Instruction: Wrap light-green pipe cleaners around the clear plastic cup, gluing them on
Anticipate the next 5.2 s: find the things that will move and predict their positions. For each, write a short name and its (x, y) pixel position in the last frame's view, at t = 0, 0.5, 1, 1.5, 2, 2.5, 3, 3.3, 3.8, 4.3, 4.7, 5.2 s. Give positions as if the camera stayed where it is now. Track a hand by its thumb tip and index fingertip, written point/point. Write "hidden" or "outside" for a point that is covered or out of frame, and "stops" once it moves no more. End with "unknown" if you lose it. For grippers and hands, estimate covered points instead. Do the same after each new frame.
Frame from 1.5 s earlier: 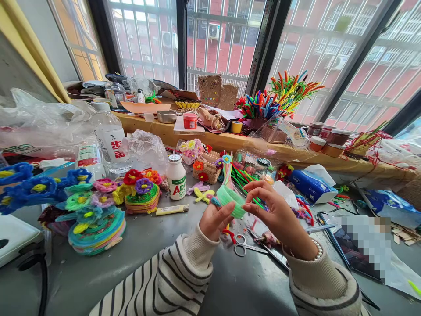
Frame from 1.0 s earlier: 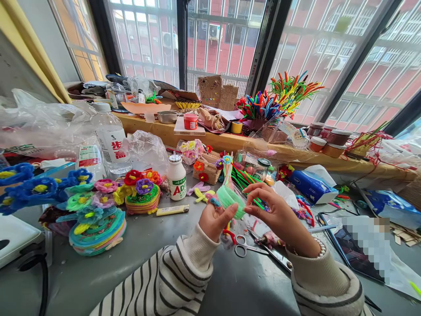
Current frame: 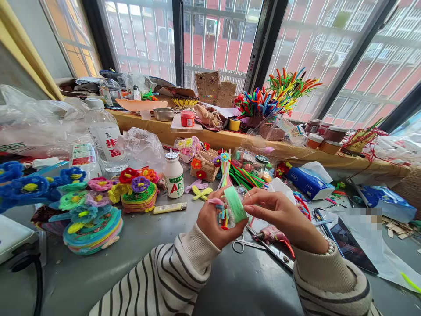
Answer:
clear plastic cup wrapped in light-green pipe cleaner: (234, 205) (234, 205) (234, 205) (234, 205) (229, 198) (229, 199) (228, 199) (230, 201) (232, 204) (230, 200) (242, 208) (244, 214)
left hand: (242, 220)/(230, 190) (243, 220)/(231, 191) (244, 220)/(232, 192) (245, 219)/(233, 191) (237, 205)/(231, 193) (229, 195)/(230, 193) (219, 191)/(224, 192) (226, 193)/(231, 193) (227, 196)/(235, 199) (237, 206)/(233, 194) (235, 209)/(222, 182) (244, 230)/(245, 226)
right hand: (245, 210)/(242, 212) (246, 210)/(243, 214) (246, 209)/(245, 213) (245, 208)/(245, 213) (243, 213)/(238, 207) (242, 211)/(239, 202) (242, 205)/(240, 191) (247, 200)/(245, 200) (250, 201)/(247, 201) (243, 213)/(243, 206) (249, 216)/(251, 214) (250, 224)/(248, 223)

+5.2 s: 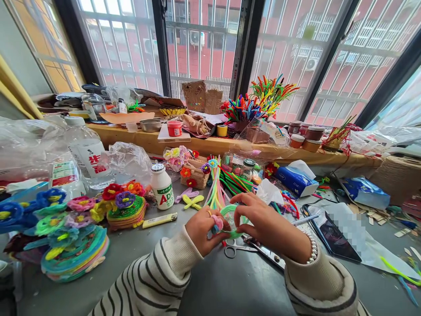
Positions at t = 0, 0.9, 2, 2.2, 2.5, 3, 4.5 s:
clear plastic cup wrapped in light-green pipe cleaner: (232, 219) (221, 202) (219, 205) (220, 205) (220, 206) (214, 206) (210, 211)
left hand: (233, 236)/(233, 232) (217, 212)/(216, 214) (221, 219)/(222, 215) (220, 219)/(223, 215) (217, 216)/(202, 190) (208, 207)/(213, 192) (202, 218)/(212, 199)
right hand: (239, 229)/(236, 228) (224, 215)/(225, 214) (233, 215)/(222, 198) (230, 213)/(227, 214) (229, 208)/(228, 211) (225, 207)/(225, 210) (238, 252)/(233, 257)

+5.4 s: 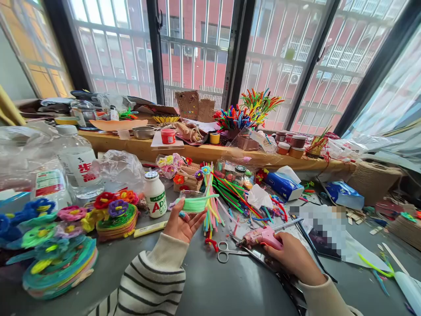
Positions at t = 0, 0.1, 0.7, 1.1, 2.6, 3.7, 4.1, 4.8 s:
clear plastic cup wrapped in light-green pipe cleaner: (193, 203) (194, 202) (198, 208) (205, 211) stops
pink hot glue gun: (264, 238) (266, 233) (242, 197) stops
left hand: (186, 200)/(192, 204) (187, 200)/(193, 204) (191, 204)/(200, 207) (197, 208)/(205, 209) (200, 209)/(209, 212) stops
right hand: (268, 243)/(272, 245) (269, 241)/(273, 242) (241, 206)/(251, 198) (238, 208)/(248, 199) (240, 211)/(249, 204) stops

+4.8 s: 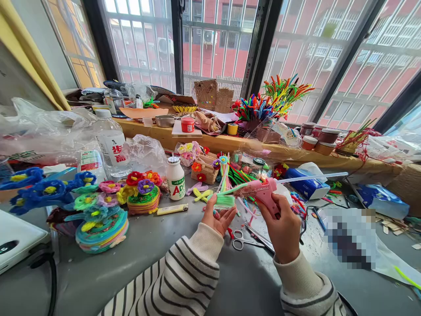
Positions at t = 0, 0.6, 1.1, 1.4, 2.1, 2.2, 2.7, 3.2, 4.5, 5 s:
clear plastic cup wrapped in light-green pipe cleaner: (224, 200) (226, 201) (226, 201) (225, 200) (225, 200) (224, 200) (224, 200) (223, 200) (261, 220) (269, 217)
pink hot glue gun: (262, 191) (264, 192) (263, 192) (262, 192) (264, 191) (264, 190) (266, 191) (267, 191) (269, 184) (260, 185)
left hand: (216, 196)/(225, 200) (217, 196)/(225, 201) (218, 196)/(226, 201) (217, 196)/(224, 200) (216, 195)/(223, 200) (217, 195)/(223, 200) (216, 195)/(223, 200) (215, 195)/(221, 200) (258, 226)/(262, 200) (266, 222)/(271, 202)

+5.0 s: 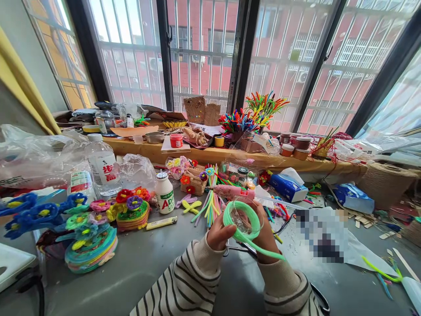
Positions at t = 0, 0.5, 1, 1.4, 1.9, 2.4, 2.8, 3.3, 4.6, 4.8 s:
clear plastic cup wrapped in light-green pipe cleaner: (241, 221) (241, 222) (244, 226) (243, 227) (243, 228) (242, 229) (243, 229) (244, 230) (242, 229) (241, 227)
pink hot glue gun: (238, 194) (236, 193) (238, 197) (237, 198) (236, 200) (235, 200) (235, 200) (235, 200) (233, 200) (231, 199)
left hand: (237, 226)/(245, 208) (236, 229)/(243, 210) (239, 235)/(246, 211) (240, 238)/(249, 211) (240, 239)/(249, 212) (239, 240)/(249, 213) (240, 241)/(250, 213) (241, 244)/(250, 214) (238, 239)/(248, 213) (236, 238)/(246, 210)
right hand: (238, 214)/(241, 204) (239, 218)/(240, 215) (262, 212)/(258, 202) (263, 202)/(262, 201) (259, 199)/(259, 200) (256, 193)/(260, 203) (257, 191)/(262, 206) (256, 190)/(264, 208) (250, 187)/(257, 204) (248, 191)/(250, 199)

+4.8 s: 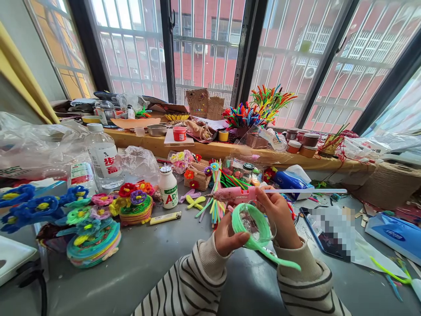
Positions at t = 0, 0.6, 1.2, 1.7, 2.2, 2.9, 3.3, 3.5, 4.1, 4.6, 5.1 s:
clear plastic cup wrapped in light-green pipe cleaner: (252, 226) (254, 229) (252, 229) (253, 230) (253, 231) (253, 230) (256, 230) (237, 270) (120, 223) (159, 204) (174, 197)
pink hot glue gun: (240, 196) (243, 197) (243, 198) (243, 198) (241, 199) (241, 199) (244, 199) (247, 199) (236, 210) (227, 224) (222, 227)
left hand: (248, 237)/(256, 208) (251, 241)/(258, 208) (250, 240)/(259, 211) (251, 244)/(256, 212) (252, 244)/(257, 214) (253, 243)/(258, 213) (256, 239)/(263, 215) (243, 274)/(244, 226) (101, 221)/(122, 204) (149, 202)/(160, 191) (162, 194)/(174, 188)
right hand: (258, 187)/(259, 196) (261, 191)/(264, 198) (261, 193)/(263, 197) (267, 194)/(265, 193) (265, 193)/(263, 194) (264, 192)/(261, 195) (253, 199)/(246, 200) (257, 195)/(247, 194) (249, 202)/(238, 211) (228, 231)/(229, 227) (224, 228)/(229, 236)

